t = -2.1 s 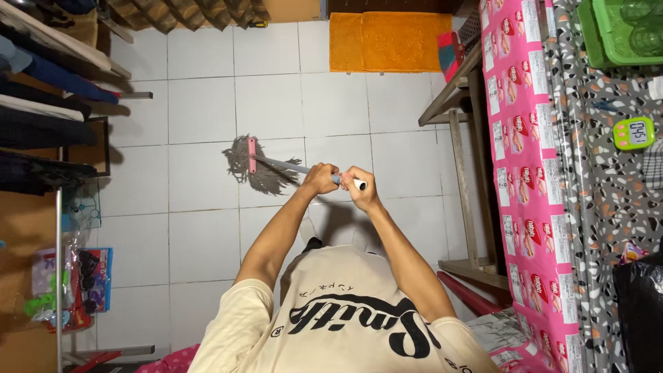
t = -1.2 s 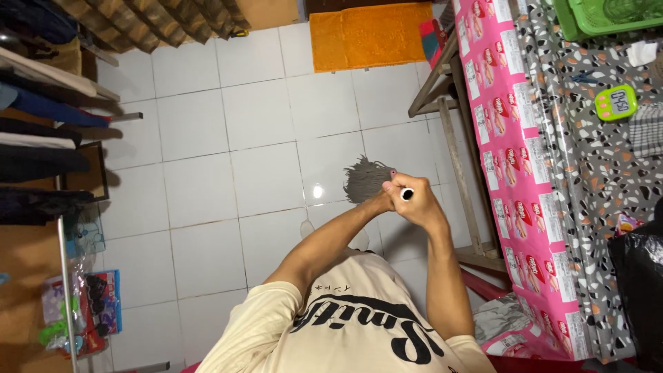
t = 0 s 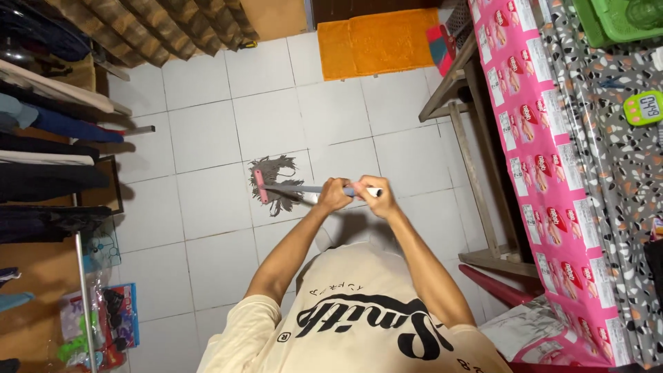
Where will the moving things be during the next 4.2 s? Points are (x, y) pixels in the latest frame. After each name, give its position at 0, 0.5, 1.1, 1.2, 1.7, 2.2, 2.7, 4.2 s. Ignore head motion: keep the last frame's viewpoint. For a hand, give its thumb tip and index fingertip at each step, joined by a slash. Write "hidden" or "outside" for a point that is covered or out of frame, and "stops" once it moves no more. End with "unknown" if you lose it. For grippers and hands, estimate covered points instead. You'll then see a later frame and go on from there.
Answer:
string mop with pink clamp and grey handle: (300, 189) (376, 182) (360, 172) (348, 170) (296, 153) (356, 134) (416, 126) (355, 98)
left hand: (353, 195)/(351, 191) (423, 192)/(424, 187) (407, 187)/(408, 181) (399, 186)/(403, 176) (346, 167)/(341, 163) (405, 145)/(404, 136) (450, 144)/(448, 142) (405, 124)/(404, 115)
right hand: (355, 184)/(358, 195) (409, 174)/(416, 189) (390, 167)/(396, 177) (382, 169)/(385, 176) (347, 153)/(348, 163) (411, 119)/(416, 132) (439, 107)/(448, 119) (399, 89)/(402, 104)

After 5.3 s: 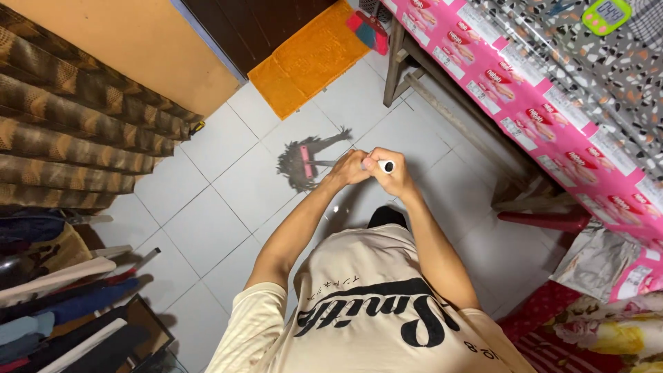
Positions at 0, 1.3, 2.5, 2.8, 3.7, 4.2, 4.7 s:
string mop with pink clamp and grey handle: (326, 163) (410, 139) (267, 157) (310, 144) (290, 159) (251, 174) (297, 183)
left hand: (375, 170)/(368, 167) (459, 141)/(454, 141) (323, 164)/(320, 157) (369, 143)/(368, 139) (345, 169)/(344, 163) (306, 190)/(303, 181) (353, 191)/(353, 186)
right hand: (366, 161)/(370, 168) (443, 123)/(455, 132) (313, 150)/(318, 159) (340, 122)/(353, 138) (310, 153)/(320, 164) (290, 180)/(295, 188) (330, 183)/(343, 199)

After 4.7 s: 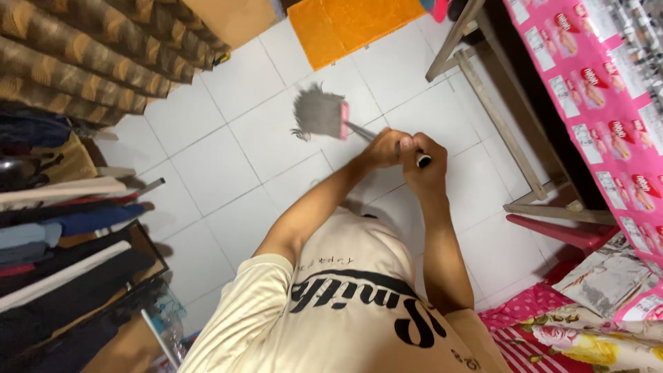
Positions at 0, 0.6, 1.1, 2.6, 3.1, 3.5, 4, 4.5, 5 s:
string mop with pink clamp and grey handle: (359, 131) (360, 151) (264, 138) (270, 164) (192, 162) (144, 158) (194, 152) (259, 158) (212, 152)
left hand: (409, 156)/(409, 151) (410, 168)/(411, 161) (314, 167)/(317, 164) (327, 180)/(327, 178) (257, 170)/(255, 166) (211, 164)/(211, 159) (268, 149)/(268, 147) (321, 158)/(321, 153) (276, 150)/(275, 148)
right hand: (405, 138)/(411, 158) (401, 149)/(407, 167) (305, 160)/(309, 169) (286, 177)/(296, 188) (208, 170)/(220, 178) (173, 160)/(186, 170) (202, 151)/(219, 164) (255, 157)/(268, 166) (223, 151)/(237, 159)

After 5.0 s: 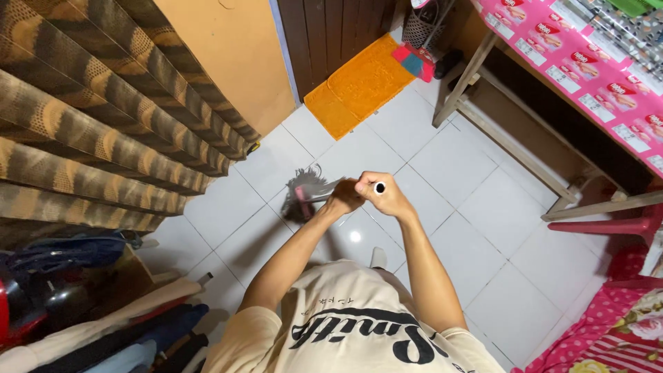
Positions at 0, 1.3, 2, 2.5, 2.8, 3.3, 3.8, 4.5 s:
string mop with pink clamp and grey handle: (319, 198) (369, 191) (312, 215) (242, 238) (247, 240) (330, 235) (354, 245) (268, 308)
left hand: (364, 193)/(361, 192) (413, 180)/(410, 180) (366, 208)/(369, 205) (297, 233)/(297, 231) (304, 230)/(301, 229) (389, 214)/(384, 210) (401, 225)/(404, 219) (326, 282)/(320, 281)
right hand: (356, 185)/(362, 194) (390, 169)/(404, 181) (356, 199)/(363, 207) (285, 228)/(294, 237) (287, 227)/(297, 237) (362, 216)/(374, 226) (383, 228)/(397, 234) (306, 289)/(317, 294)

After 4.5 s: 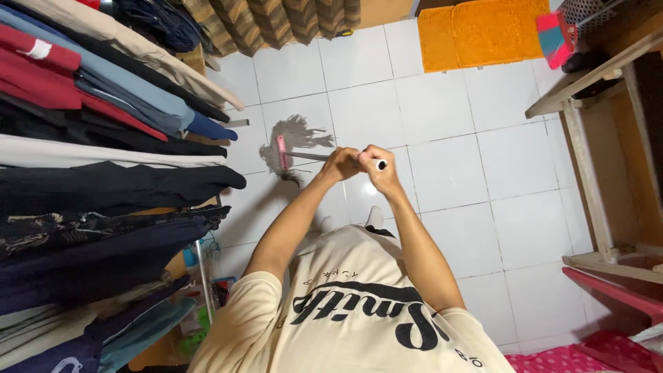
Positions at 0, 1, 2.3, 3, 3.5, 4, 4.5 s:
string mop with pink clamp and grey handle: (310, 156) (392, 173) (296, 188) (403, 205) (416, 218) (329, 235) (298, 243)
left hand: (365, 167)/(359, 163) (438, 177)/(434, 174) (347, 194)/(353, 195) (457, 206)/(449, 204) (462, 223)/(452, 220) (380, 234)/(383, 232) (350, 237)/(356, 236)
right hand: (360, 154)/(364, 165) (408, 173)/(419, 185) (351, 188)/(356, 201) (450, 207)/(461, 225) (469, 228)/(474, 241) (382, 241)/(387, 249) (354, 241)/(359, 254)

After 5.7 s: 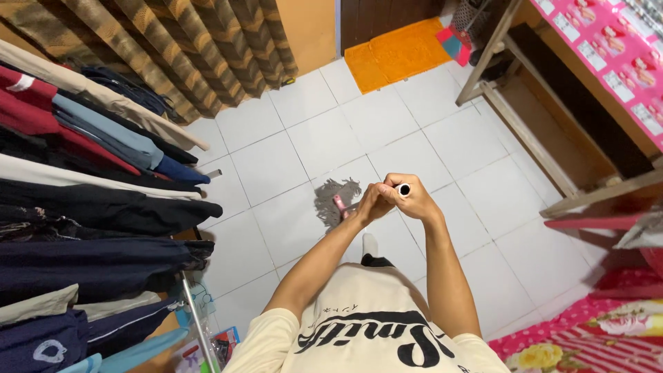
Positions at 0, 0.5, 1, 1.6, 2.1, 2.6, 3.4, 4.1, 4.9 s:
string mop with pink clamp and grey handle: (348, 207) (318, 236) (352, 238) (436, 227) (391, 267) (313, 310) (384, 288) (370, 312) (365, 339)
left hand: (395, 197)/(390, 198) (366, 227)/(373, 222) (401, 230)/(402, 226) (470, 213)/(465, 208) (432, 251)/(430, 250) (362, 287)/(363, 278) (427, 258)/(421, 254) (422, 290)/(430, 284) (416, 309)/(416, 305)
right hand: (380, 185)/(390, 197) (371, 213)/(376, 223) (411, 217)/(419, 230) (474, 216)/(483, 224) (440, 252)/(447, 259) (370, 285)/(374, 294) (413, 286)/(425, 296) (433, 293)/(439, 303) (433, 318)/(443, 329)

